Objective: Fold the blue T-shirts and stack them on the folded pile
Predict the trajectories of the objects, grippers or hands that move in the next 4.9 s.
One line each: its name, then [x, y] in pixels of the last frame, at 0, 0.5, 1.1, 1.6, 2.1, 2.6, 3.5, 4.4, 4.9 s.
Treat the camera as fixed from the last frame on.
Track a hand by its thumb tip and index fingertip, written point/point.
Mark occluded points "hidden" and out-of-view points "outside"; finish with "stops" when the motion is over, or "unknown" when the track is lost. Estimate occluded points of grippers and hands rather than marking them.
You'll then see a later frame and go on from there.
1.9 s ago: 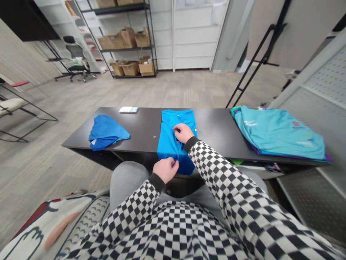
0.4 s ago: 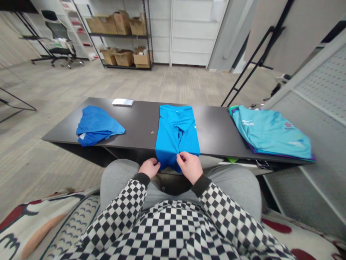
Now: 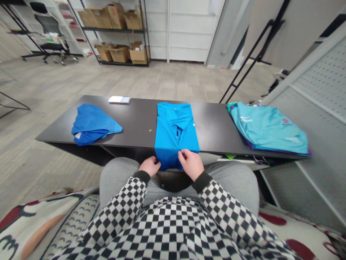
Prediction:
bright azure T-shirt with small chest logos: [177, 137] [176, 137] [176, 139] [176, 147] [177, 150] [178, 147] [178, 130] [177, 131] [176, 132]
right hand: [179, 152]/[179, 156] [191, 162]/[194, 164] [181, 174]/[182, 166] [191, 174]/[186, 173] [192, 191]/[191, 186] [208, 198]/[196, 174] [195, 114]/[192, 114] [188, 108]/[187, 109] [187, 107]/[187, 108]

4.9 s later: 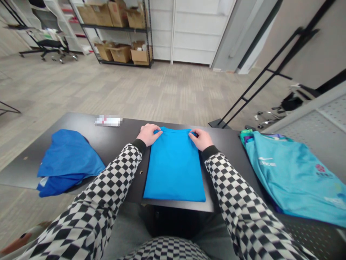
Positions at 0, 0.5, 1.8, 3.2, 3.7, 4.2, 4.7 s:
bright azure T-shirt with small chest logos: [175, 165] [175, 162] [173, 157] [175, 173] [175, 177] outside [180, 205]
left hand: [161, 131]/[160, 132] [162, 128]/[160, 128] [173, 169]/[171, 149] [140, 201]/[149, 197] [135, 200]/[145, 194] outside [152, 161]/[154, 162]
right hand: [190, 133]/[189, 133] [190, 129]/[190, 129] [174, 163]/[178, 147] [206, 207]/[198, 201] [216, 206]/[207, 200] outside [219, 174]/[216, 174]

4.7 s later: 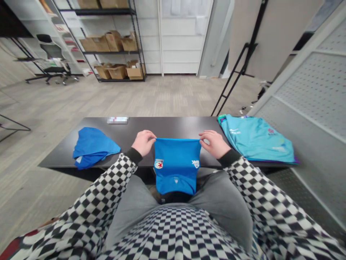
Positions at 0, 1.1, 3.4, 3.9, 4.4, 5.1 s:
bright azure T-shirt with small chest logos: [177, 165] [178, 149] hidden [165, 142] [166, 144] [167, 145]
left hand: [154, 139]/[155, 140] [162, 123]/[162, 124] unknown
right hand: [200, 140]/[199, 141] [192, 124]/[191, 125] [207, 137]/[206, 133] [207, 139]/[204, 134] [174, 172]/[167, 161] [182, 167]/[178, 166]

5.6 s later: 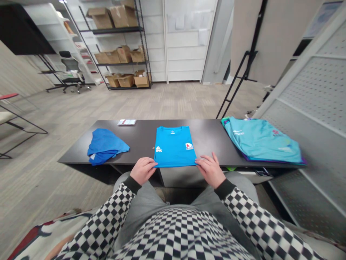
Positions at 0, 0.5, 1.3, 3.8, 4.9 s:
bright azure T-shirt with small chest logos: [175, 147] [187, 160] [273, 91] [259, 137] [259, 137]
royal blue gradient T-shirt with white print: [105, 146] [105, 146] hidden [163, 147] [181, 148]
left hand: [155, 166]/[158, 164] [156, 162]/[161, 163] [258, 64]/[241, 71] [146, 132]/[145, 125] [162, 141]/[159, 133]
right hand: [198, 165]/[194, 163] [229, 164]/[223, 163] [331, 52]/[336, 55] [222, 151]/[220, 148] [203, 140]/[218, 126]

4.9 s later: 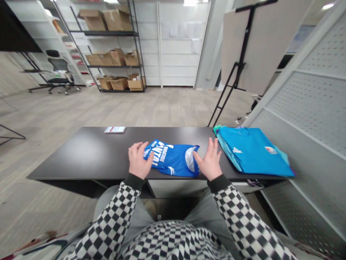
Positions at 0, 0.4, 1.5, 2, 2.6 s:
royal blue gradient T-shirt with white print: [171, 159] [172, 155] [167, 156] [170, 121] [185, 72]
left hand: [152, 152]/[148, 143] [153, 151]/[155, 149] [154, 169]/[154, 164] [133, 69]/[126, 78] outside
right hand: [195, 151]/[209, 137] [191, 158]/[191, 157] [184, 158]/[182, 157] [204, 68]/[205, 76] outside

